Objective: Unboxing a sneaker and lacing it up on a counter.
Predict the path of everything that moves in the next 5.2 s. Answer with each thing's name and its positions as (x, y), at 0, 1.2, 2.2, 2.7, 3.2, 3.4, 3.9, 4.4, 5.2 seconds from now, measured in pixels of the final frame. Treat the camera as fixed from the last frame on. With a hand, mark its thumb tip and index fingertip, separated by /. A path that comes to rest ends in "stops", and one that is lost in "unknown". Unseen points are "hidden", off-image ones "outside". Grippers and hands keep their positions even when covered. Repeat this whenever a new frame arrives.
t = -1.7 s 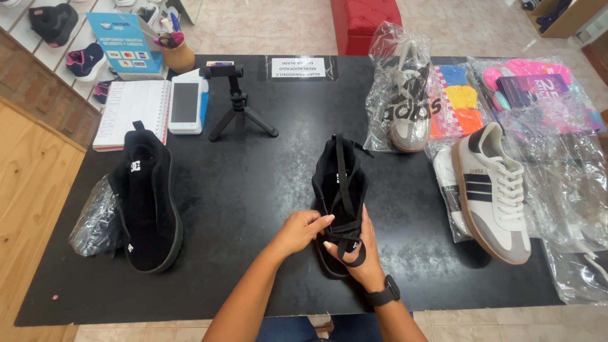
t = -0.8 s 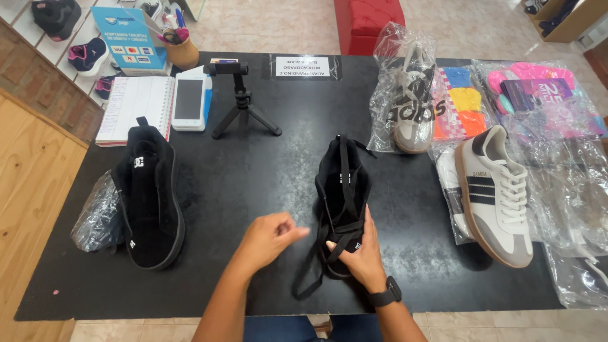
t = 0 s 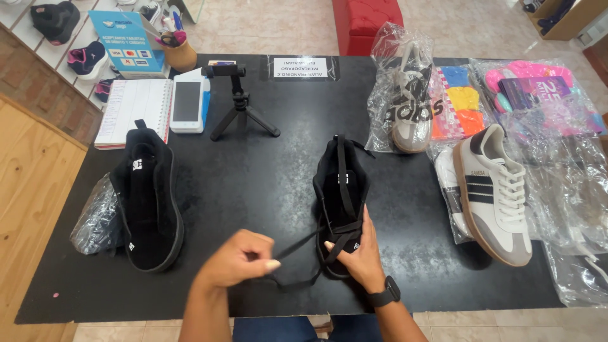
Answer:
black shoelace: (309, 239) (315, 256) (345, 228) (344, 228) (345, 226) (344, 227) (346, 231) (350, 238) (350, 238)
left hand: (281, 263)/(256, 269) (308, 229)/(303, 233) (357, 249)/(331, 202) stops
right hand: (328, 244)/(364, 204) (327, 244)/(364, 204) (353, 224)/(356, 223) (356, 226)/(359, 225) (355, 223)/(359, 223) (355, 226)/(361, 227) (368, 229)/(370, 218) (353, 245)/(358, 244) (357, 227)/(371, 240)

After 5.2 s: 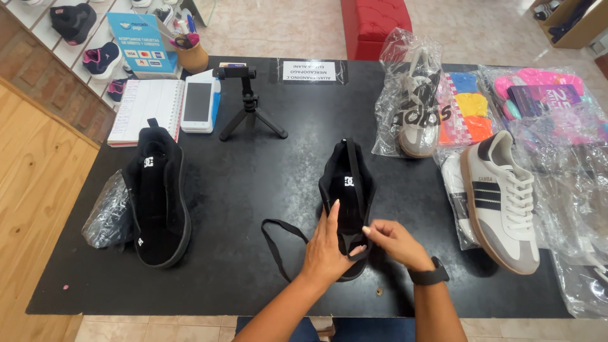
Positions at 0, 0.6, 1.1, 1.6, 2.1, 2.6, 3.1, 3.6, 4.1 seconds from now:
black shoelace: (357, 239) (358, 243) (357, 244) (373, 228) (359, 240) (360, 238) (371, 232) (357, 237) (361, 235)
right hand: (364, 229)/(378, 243) (370, 217)/(378, 235) (363, 222)/(378, 236) (430, 268)/(436, 280) (374, 227)/(379, 219) (366, 225)/(379, 236) (382, 246)/(398, 260) (360, 231)/(379, 235) (366, 223)/(379, 235)

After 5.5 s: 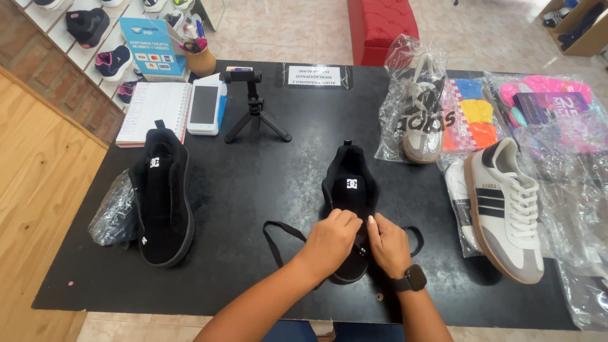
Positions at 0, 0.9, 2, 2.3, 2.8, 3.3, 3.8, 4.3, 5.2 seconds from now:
black shoelace: (362, 243) (364, 244) (363, 242) (362, 242) (363, 241) (346, 246) (347, 249) (327, 261) (346, 191)
left hand: (358, 229)/(357, 228) (360, 227)/(356, 228) (365, 224)/(360, 228) (362, 224)/(355, 227) (363, 224)/(359, 226) (338, 278)/(314, 259) (324, 273)/(320, 264) (324, 291)/(320, 301) (345, 252)/(339, 239)
right hand: (369, 218)/(374, 232) (378, 222)/(368, 230) (377, 225)/(372, 236) (377, 226)/(377, 238) (389, 221)/(380, 235) (358, 278)/(369, 269) (360, 290)/(380, 297) (328, 269)/(316, 255) (353, 188)/(358, 162)

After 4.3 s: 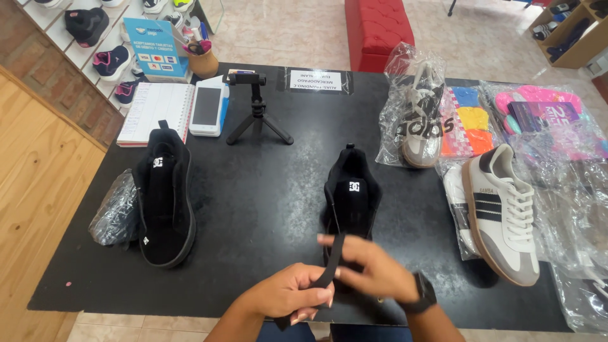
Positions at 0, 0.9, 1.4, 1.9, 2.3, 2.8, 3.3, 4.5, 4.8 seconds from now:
black DC sneaker: (351, 215) (349, 214) (352, 212) (348, 206) (342, 203) (338, 202) (355, 184) (345, 200) (352, 187)
black shoelace: (333, 261) (352, 194) (356, 193) (351, 187) (346, 189) (342, 189) hidden (301, 226) (331, 249)
left hand: (330, 292)/(326, 301) (348, 254)/(343, 241) (355, 246)/(348, 243) (357, 237)/(346, 242) (357, 245)/(345, 246) (359, 240)/(346, 240) unknown
right hand: (334, 270)/(322, 256) (357, 191)/(363, 165) (330, 271)/(377, 224) (340, 245)/(370, 215) (335, 246)/(364, 215) (346, 236)/(363, 207) (342, 220)/(379, 186) (335, 243)/(370, 206) (337, 225)/(377, 193)

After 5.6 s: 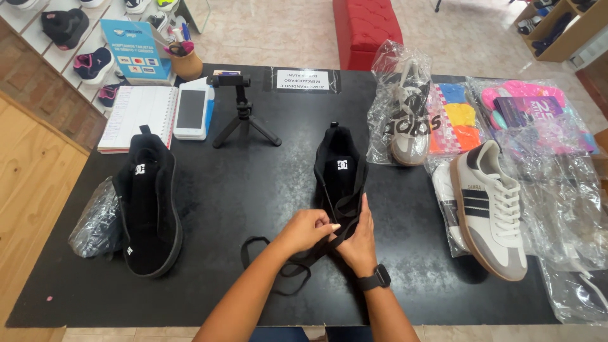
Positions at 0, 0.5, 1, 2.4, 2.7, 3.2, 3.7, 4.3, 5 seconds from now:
black shoelace: (309, 258) (329, 245) (319, 256) (379, 272) (359, 282) (357, 281) (360, 282) (358, 282) (330, 306)
left hand: (334, 228)/(326, 230) (332, 279)/(318, 284) (317, 237)/(304, 204) (354, 226)/(335, 187) (351, 228)/(336, 189) (351, 231)/(338, 189) (354, 226)/(335, 189) (338, 221)/(332, 194) (300, 223)/(285, 222)
right hand: (325, 234)/(365, 195) (326, 229)/(367, 192) (360, 211)/(365, 196) (420, 267)/(412, 256) (377, 242)/(374, 216) (359, 218)/(355, 216) (392, 239)/(393, 241) (399, 237)/(399, 237) (355, 251)/(352, 248)

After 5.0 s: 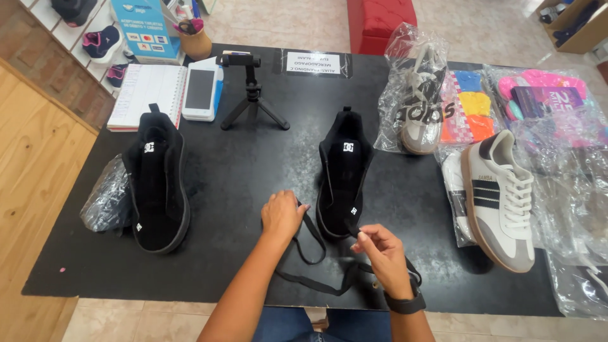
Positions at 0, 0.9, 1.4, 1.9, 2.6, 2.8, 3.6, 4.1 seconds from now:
black DC sneaker: (344, 176) (344, 176) (344, 176) (344, 176) (342, 178) (339, 187) (335, 197) (334, 198)
black shoelace: (334, 288) (381, 252) (374, 249) (357, 271) (316, 125) (318, 112) hidden hidden
left hand: (307, 206)/(293, 205) (356, 239)/(352, 239) (279, 217)/(275, 209) (345, 297)/(353, 289) (307, 120)/(316, 101) (319, 116)/(325, 92) (330, 178)/(335, 175) (334, 165)/(332, 164)
right hand: (362, 235)/(359, 232) (321, 269)/(332, 246) (431, 246)/(414, 268) (415, 252)/(377, 276) (319, 175)/(347, 137) (317, 195)/(328, 155) (313, 198)/(334, 178) (313, 203)/(338, 168)

